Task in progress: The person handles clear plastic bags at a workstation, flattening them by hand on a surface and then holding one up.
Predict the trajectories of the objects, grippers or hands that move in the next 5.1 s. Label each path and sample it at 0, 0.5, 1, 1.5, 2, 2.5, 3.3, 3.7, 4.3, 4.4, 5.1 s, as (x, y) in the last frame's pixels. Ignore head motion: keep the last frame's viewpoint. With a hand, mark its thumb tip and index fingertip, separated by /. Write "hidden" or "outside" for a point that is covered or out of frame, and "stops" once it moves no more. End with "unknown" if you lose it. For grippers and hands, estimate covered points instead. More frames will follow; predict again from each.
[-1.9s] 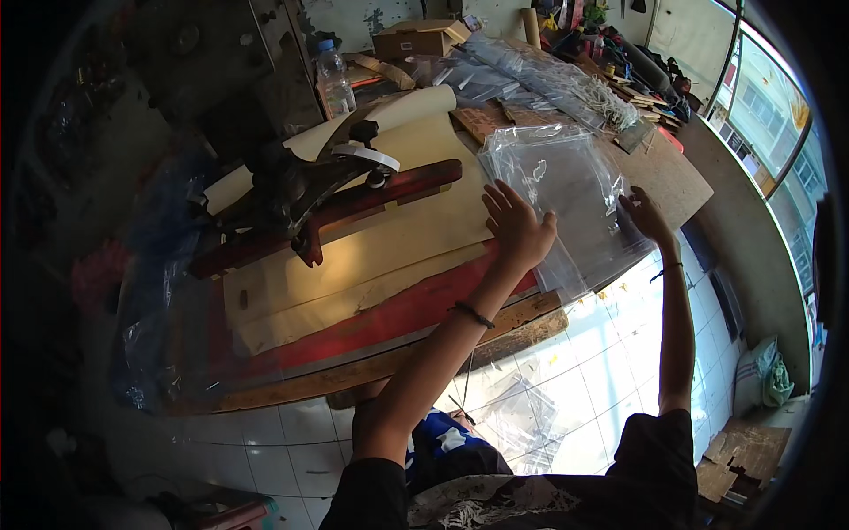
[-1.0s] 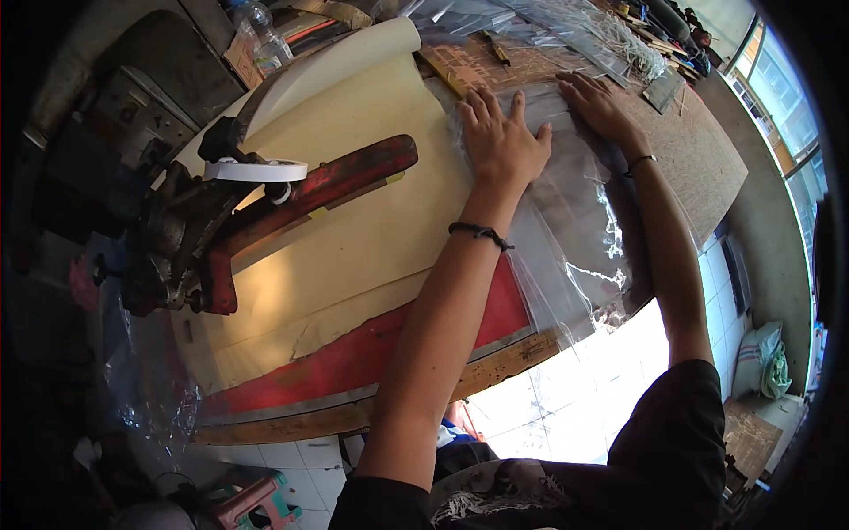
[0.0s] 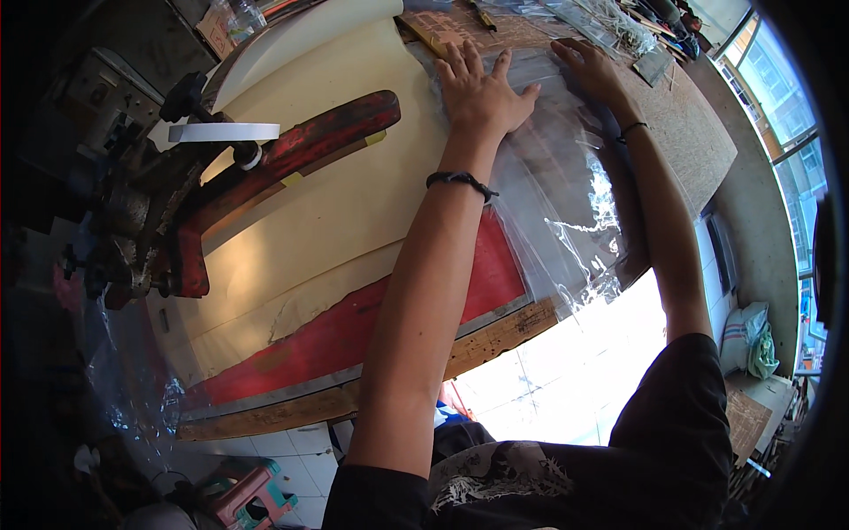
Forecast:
clear plastic bag: (550, 179) (550, 175) (555, 147) stops
left hand: (535, 87)/(501, 45) (578, 131)/(574, 112) (247, 419)/(231, 415) (192, 409)/(193, 397) (190, 414)/(193, 397) (190, 415)/(192, 398) (190, 419)/(194, 397) (194, 426)/(196, 400) (184, 411)/(203, 404) (167, 427)/(190, 414) (303, 423)/(296, 419)
right hand: (555, 47)/(558, 40) (556, 54)/(557, 45) (567, 58)/(563, 52) (297, 348)/(281, 347) (272, 409)/(273, 403) (272, 409)/(269, 404) (274, 411)/(272, 405) (270, 412)/(269, 403) (272, 413)/(269, 405) (271, 412)/(268, 402) (296, 391)/(281, 383)

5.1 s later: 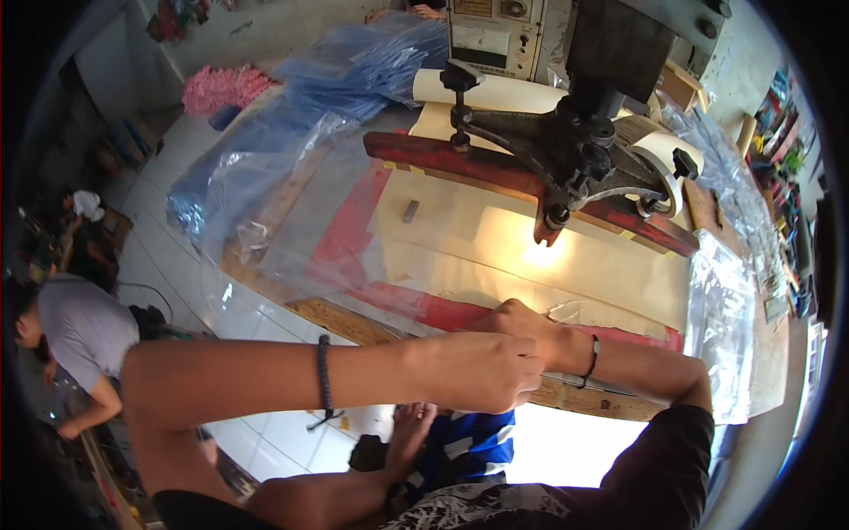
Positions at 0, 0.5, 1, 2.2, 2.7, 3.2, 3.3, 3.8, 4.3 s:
left hand: (507, 390)/(500, 384) (485, 401)/(483, 381) (568, 360)/(541, 354) (535, 428)/(541, 428) (575, 437)/(579, 424) (570, 389)/(585, 374) (546, 367)/(562, 349) (525, 374)/(559, 313) (520, 362)/(539, 298)
right hand: (478, 361)/(466, 346) (482, 362)/(482, 345) (486, 370)/(486, 355) (430, 367)/(427, 359) (435, 355)/(431, 345) (419, 340)/(416, 325) (406, 337)/(404, 321) (433, 363)/(388, 315) (410, 365)/(372, 306)

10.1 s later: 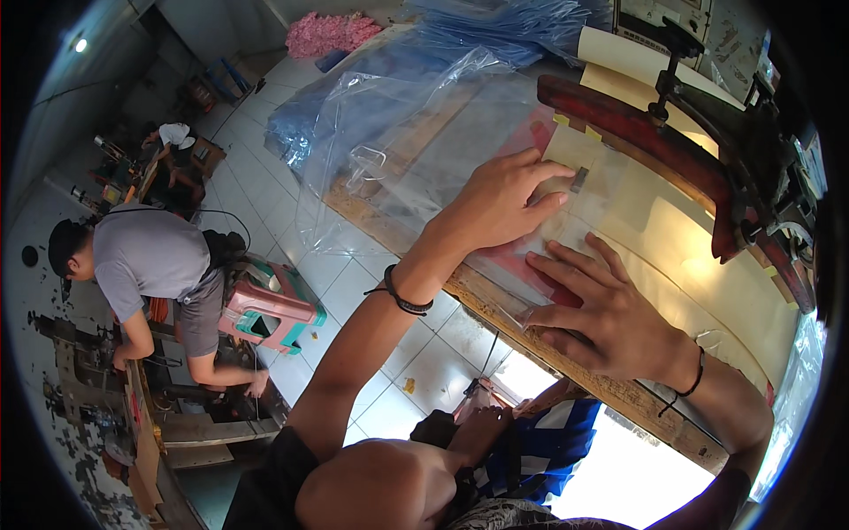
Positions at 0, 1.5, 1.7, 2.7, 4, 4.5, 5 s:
right hand: (554, 342)/(533, 324) (556, 343)/(532, 326) (555, 345)/(533, 325) (544, 345)/(527, 327) (544, 342)/(524, 324) (554, 463)/(557, 452) (554, 494)/(561, 477)

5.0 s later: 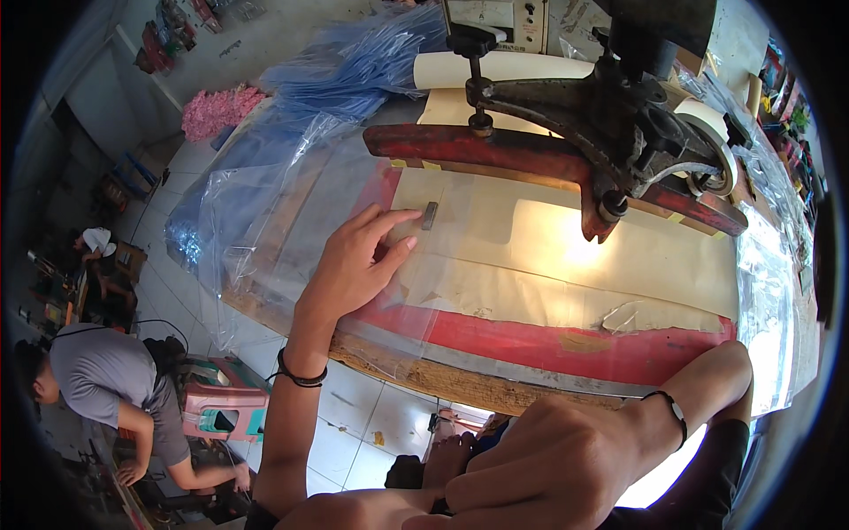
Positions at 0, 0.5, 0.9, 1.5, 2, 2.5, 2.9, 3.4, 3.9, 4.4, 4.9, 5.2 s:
left hand: (413, 243)/(413, 217) (411, 245)/(412, 220) (411, 245)/(413, 220) (410, 237)/(414, 215) (402, 229)/(410, 208) (402, 242)/(410, 220) (625, 417)/(617, 403) (664, 387)/(650, 399) (663, 375)/(663, 370) (650, 377)/(649, 373) (649, 375)/(651, 367) (647, 372)/(648, 364)
right hand: (442, 524)/(437, 510) (441, 517)/(431, 499) (443, 423)/(452, 414) (449, 418)/(452, 407) (447, 404)/(442, 400) (443, 414)/(438, 405) (437, 423)/(441, 410) (446, 427)/(451, 413) (449, 423)/(457, 405) (440, 408)/(444, 400) (444, 410)/(452, 401) (443, 405)/(452, 398)

